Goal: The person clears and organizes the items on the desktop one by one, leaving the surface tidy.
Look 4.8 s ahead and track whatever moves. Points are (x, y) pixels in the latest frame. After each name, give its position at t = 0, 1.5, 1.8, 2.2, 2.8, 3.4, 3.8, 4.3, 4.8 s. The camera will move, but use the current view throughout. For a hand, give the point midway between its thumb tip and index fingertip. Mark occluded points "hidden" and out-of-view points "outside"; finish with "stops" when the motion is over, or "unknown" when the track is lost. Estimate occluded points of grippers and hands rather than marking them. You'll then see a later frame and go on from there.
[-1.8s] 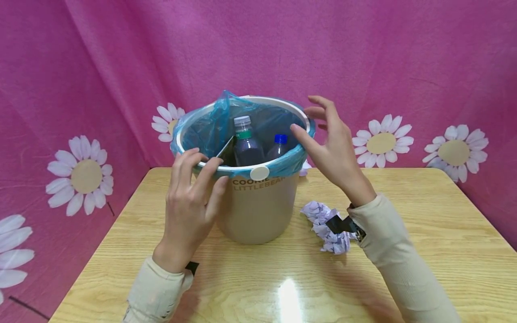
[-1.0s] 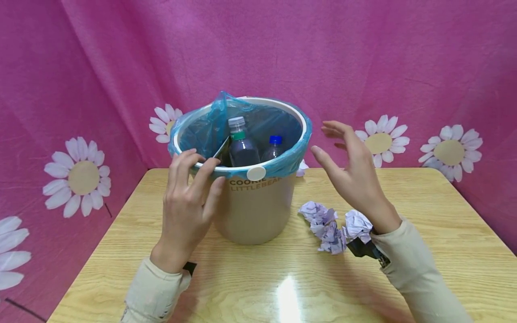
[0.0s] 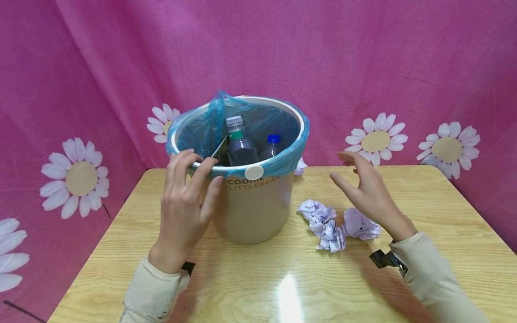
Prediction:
crumpled paper ball: (361, 224) (358, 222) (358, 223) (359, 222) (360, 219) (371, 208) (373, 203) (371, 196) (368, 183)
right hand: (334, 164) (347, 218) (347, 218) (347, 217) (350, 214) (360, 204) (362, 199) (360, 193) (355, 181)

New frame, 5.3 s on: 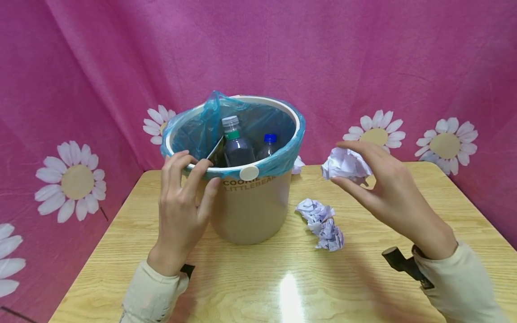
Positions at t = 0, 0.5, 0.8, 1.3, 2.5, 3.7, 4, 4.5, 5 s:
crumpled paper ball: (347, 166) (336, 152) (328, 143) (312, 132) (267, 111) hidden hidden hidden hidden
right hand: (336, 166) (326, 153) (319, 144) (303, 132) (262, 112) (284, 140) (294, 150) (317, 170) (327, 192)

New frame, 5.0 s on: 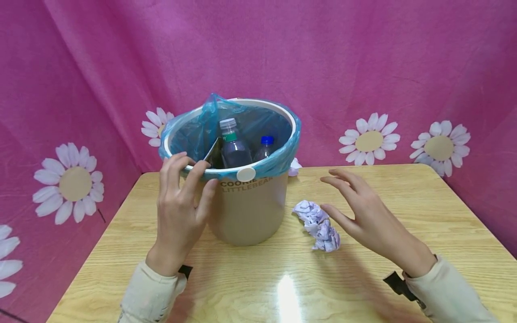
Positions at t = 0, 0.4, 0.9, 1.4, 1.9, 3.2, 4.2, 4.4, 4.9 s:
crumpled paper ball: (326, 237) (326, 237) (326, 237) (324, 234) (326, 230) (332, 223) (339, 209) (341, 206) (343, 194)
right hand: (323, 193) (320, 208) (323, 219) (318, 228) (324, 228) (328, 222) (332, 210) (333, 206) (335, 198)

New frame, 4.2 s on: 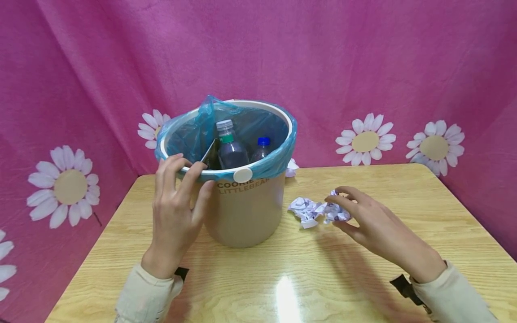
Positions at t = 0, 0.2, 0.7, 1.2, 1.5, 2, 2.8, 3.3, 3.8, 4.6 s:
crumpled paper ball: (336, 209) (337, 206) (340, 193) (340, 188) (339, 182) (336, 171) (324, 153) (305, 137) (286, 124) (263, 126)
right hand: (329, 211) (330, 206) (332, 198) (333, 194) (327, 186) (326, 179) (318, 162) (301, 145) (284, 133) (261, 131)

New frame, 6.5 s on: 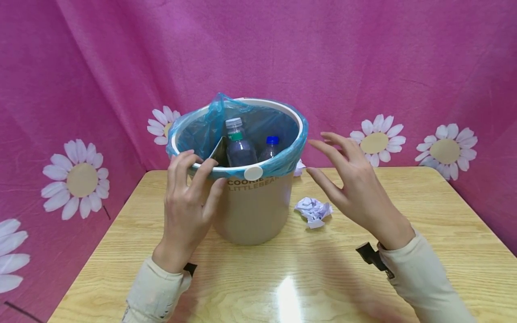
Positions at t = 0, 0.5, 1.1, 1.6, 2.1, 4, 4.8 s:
crumpled paper ball: (313, 212) (313, 212) (313, 212) (312, 212) (312, 210) (322, 193) (326, 185)
right hand: (311, 158) (319, 173) (311, 192) (308, 212) (313, 214) (321, 200) (325, 193)

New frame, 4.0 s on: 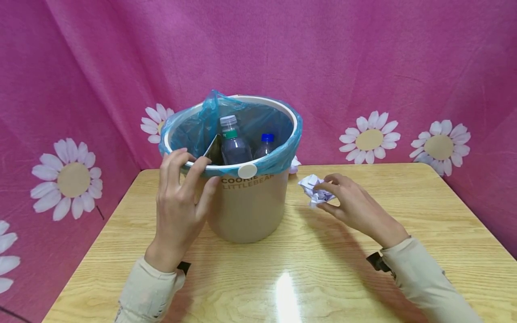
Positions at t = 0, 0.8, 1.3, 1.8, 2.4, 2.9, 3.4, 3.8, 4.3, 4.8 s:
crumpled paper ball: (317, 190) (321, 183) (324, 179) (326, 174) (332, 164) (333, 156) (329, 150) (323, 140) (310, 125) (293, 113)
right hand: (317, 198) (320, 190) (323, 189) (325, 186) (329, 177) (329, 170) (329, 166) (325, 157) (313, 139) (300, 126)

